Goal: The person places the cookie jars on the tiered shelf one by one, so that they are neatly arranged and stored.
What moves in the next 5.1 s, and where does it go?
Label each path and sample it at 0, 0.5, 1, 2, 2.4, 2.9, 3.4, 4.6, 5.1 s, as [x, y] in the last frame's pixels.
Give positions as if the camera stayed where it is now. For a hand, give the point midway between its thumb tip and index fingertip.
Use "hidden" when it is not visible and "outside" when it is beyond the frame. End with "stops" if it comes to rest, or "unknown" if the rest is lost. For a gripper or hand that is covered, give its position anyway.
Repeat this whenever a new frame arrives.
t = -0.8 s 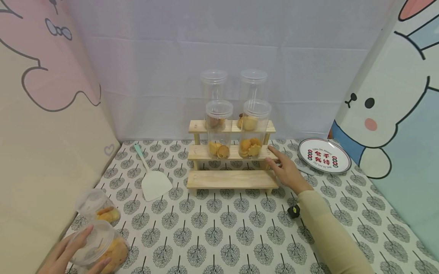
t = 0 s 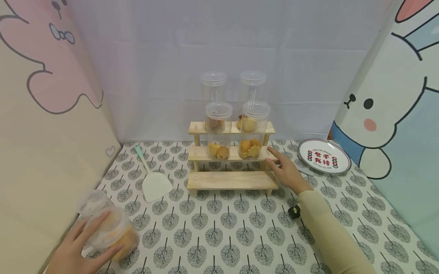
wide clear plastic cookie jar: [114, 234] [166, 199] [225, 177] [255, 171] stops
left hand: [115, 232] [168, 199] [228, 174] [260, 165] [259, 166] [259, 166] [259, 165] [128, 188] [98, 201]

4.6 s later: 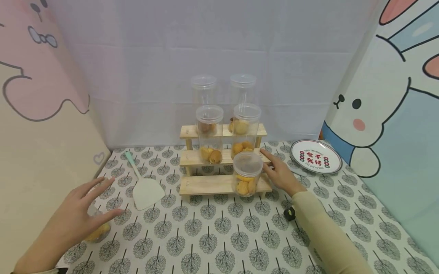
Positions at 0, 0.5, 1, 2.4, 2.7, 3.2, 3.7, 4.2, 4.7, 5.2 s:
small clear plastic cookie jar: [93, 225] [93, 225] [89, 222] [91, 220] [106, 205] [146, 183] [187, 172] [207, 172] [212, 174] [212, 174]
left hand: [117, 196] [86, 211] [87, 214] [90, 209] [107, 197] [147, 178] [189, 165] [211, 166] [217, 169] [217, 168]

